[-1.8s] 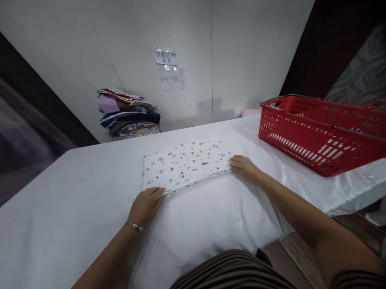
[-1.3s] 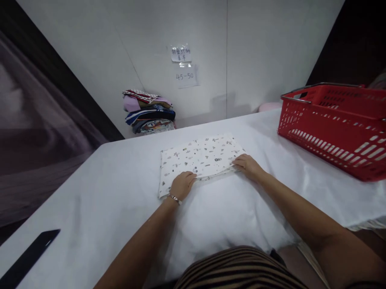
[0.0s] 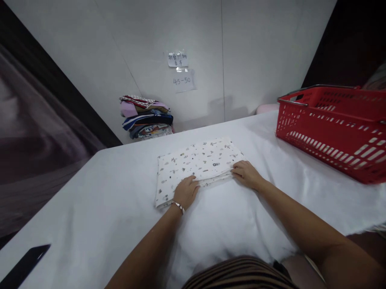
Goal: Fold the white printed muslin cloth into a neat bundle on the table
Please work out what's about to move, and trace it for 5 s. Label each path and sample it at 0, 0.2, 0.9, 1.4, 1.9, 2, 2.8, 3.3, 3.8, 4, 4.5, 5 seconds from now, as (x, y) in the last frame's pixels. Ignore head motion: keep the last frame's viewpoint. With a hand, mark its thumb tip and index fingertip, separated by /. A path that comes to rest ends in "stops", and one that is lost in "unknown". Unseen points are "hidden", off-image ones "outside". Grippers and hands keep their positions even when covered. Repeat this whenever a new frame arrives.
left hand: (197, 186)/(198, 184) (198, 185)/(199, 185) (198, 185)/(199, 185) (196, 186)/(200, 187) (200, 187)/(202, 184) (201, 187)/(202, 184) (199, 183)/(203, 181) (224, 178)/(227, 178) (229, 174)/(230, 175) (228, 174)/(230, 173) (227, 171)/(229, 172) (231, 174)/(233, 172)
right hand: (234, 174)/(230, 174) (234, 172)/(230, 174) (237, 171)/(233, 171) (237, 174)/(233, 174) (237, 172)/(232, 172) (238, 171)/(232, 172) (238, 169)/(234, 171) (236, 167)/(234, 169) (237, 169)/(234, 170) (238, 172)/(233, 168) (241, 171)/(237, 169) (248, 167)/(245, 168)

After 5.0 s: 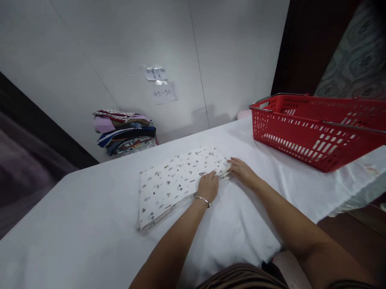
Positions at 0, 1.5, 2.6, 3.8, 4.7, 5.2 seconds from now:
white printed muslin cloth: (180, 181) (181, 180) (190, 179) stops
left hand: (216, 181)/(219, 179) (227, 177)/(228, 171) (178, 216)/(180, 204) (142, 221)/(141, 224) (154, 213)/(156, 214) (158, 221)/(158, 216)
right hand: (232, 172)/(229, 173) (235, 170)/(231, 172) (234, 173)/(230, 170) (229, 178)/(226, 176) (214, 184)/(210, 180) (210, 189)/(204, 189)

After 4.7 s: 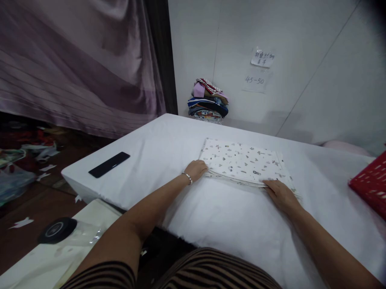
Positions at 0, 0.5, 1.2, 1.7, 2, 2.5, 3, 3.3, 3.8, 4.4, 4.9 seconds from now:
white printed muslin cloth: (245, 165) (246, 164) (247, 163) (241, 162) (241, 164) (237, 162) (234, 161) (233, 160) (234, 162) (239, 162) (242, 163)
left hand: (207, 169)/(207, 171) (208, 176)/(208, 173) (206, 177)/(208, 175) (206, 175)/(208, 176) (205, 174)/(207, 176) (203, 175)/(206, 176) (202, 175)/(206, 176) (202, 174)/(206, 175) (202, 174)/(205, 175) (203, 174)/(206, 174) (210, 174)/(209, 173)
right hand: (266, 187)/(262, 182) (260, 188)/(252, 183) (212, 154)/(209, 150) (205, 146)/(208, 141) (203, 145)/(206, 140) (218, 149)/(221, 144) (229, 149)/(232, 144) (239, 150)/(243, 145) (260, 153)/(266, 149) (264, 164)/(265, 158) (253, 186)/(248, 181)

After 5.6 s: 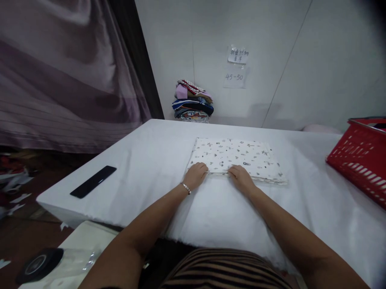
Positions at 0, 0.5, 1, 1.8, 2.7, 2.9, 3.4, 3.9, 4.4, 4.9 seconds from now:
white printed muslin cloth: (235, 159) (235, 159) (232, 157) (228, 156) stops
right hand: (229, 172)/(226, 174) (230, 173)/(225, 171) (228, 174)/(224, 172) (290, 181)/(285, 180) (288, 181)/(289, 184) (286, 182)/(285, 183) (286, 181)/(285, 182) (279, 175)/(285, 180) (280, 177)/(285, 179) (280, 178)/(284, 181)

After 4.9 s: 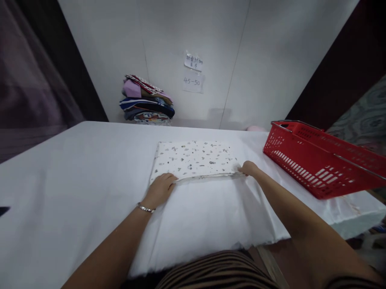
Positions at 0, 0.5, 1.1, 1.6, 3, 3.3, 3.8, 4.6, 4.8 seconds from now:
left hand: (174, 184)/(178, 181) (174, 182)/(178, 182) (188, 179)/(189, 178) (209, 176)/(209, 175) (212, 171)/(211, 173) stops
right hand: (239, 171)/(242, 173) (241, 169)/(243, 171) (228, 172)/(225, 172) (226, 171)/(224, 171) stops

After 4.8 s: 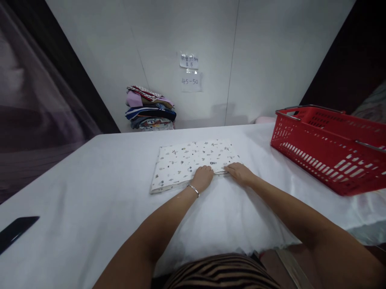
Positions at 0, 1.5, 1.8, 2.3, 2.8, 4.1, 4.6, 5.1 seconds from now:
left hand: (212, 174)/(211, 175) (215, 175)/(217, 176) (215, 175)/(216, 176) (214, 177)/(218, 176) (215, 178)/(220, 175) (218, 177)/(219, 177) (198, 183)/(204, 180) (152, 185)/(151, 195)
right hand: (230, 173)/(224, 170) (218, 168)/(213, 164) (213, 167)/(210, 160) (208, 154)/(209, 147) (209, 148)/(212, 143) (190, 163)/(190, 155) (233, 170)/(230, 163) (237, 171)/(236, 164)

